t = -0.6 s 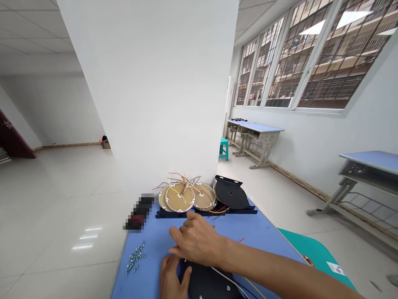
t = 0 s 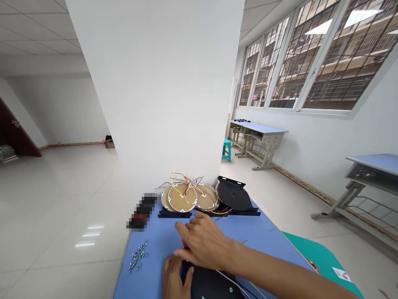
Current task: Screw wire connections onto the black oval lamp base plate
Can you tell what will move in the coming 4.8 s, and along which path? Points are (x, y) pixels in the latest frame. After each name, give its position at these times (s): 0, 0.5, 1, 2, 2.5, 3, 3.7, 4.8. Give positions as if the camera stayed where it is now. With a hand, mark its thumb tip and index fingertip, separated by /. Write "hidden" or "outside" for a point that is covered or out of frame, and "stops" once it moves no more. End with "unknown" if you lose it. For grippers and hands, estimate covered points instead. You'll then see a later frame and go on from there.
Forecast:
red-handled screwdriver: (185, 246) (184, 247) (188, 244) (231, 234) (238, 246) (241, 246) (232, 233) (225, 233)
right hand: (178, 252)/(180, 236) (180, 250)/(182, 241) (183, 243)/(178, 232) (226, 232)/(220, 227) (230, 246)/(225, 237) (234, 246)/(228, 239) (227, 231)/(222, 227) (223, 228)/(219, 226)

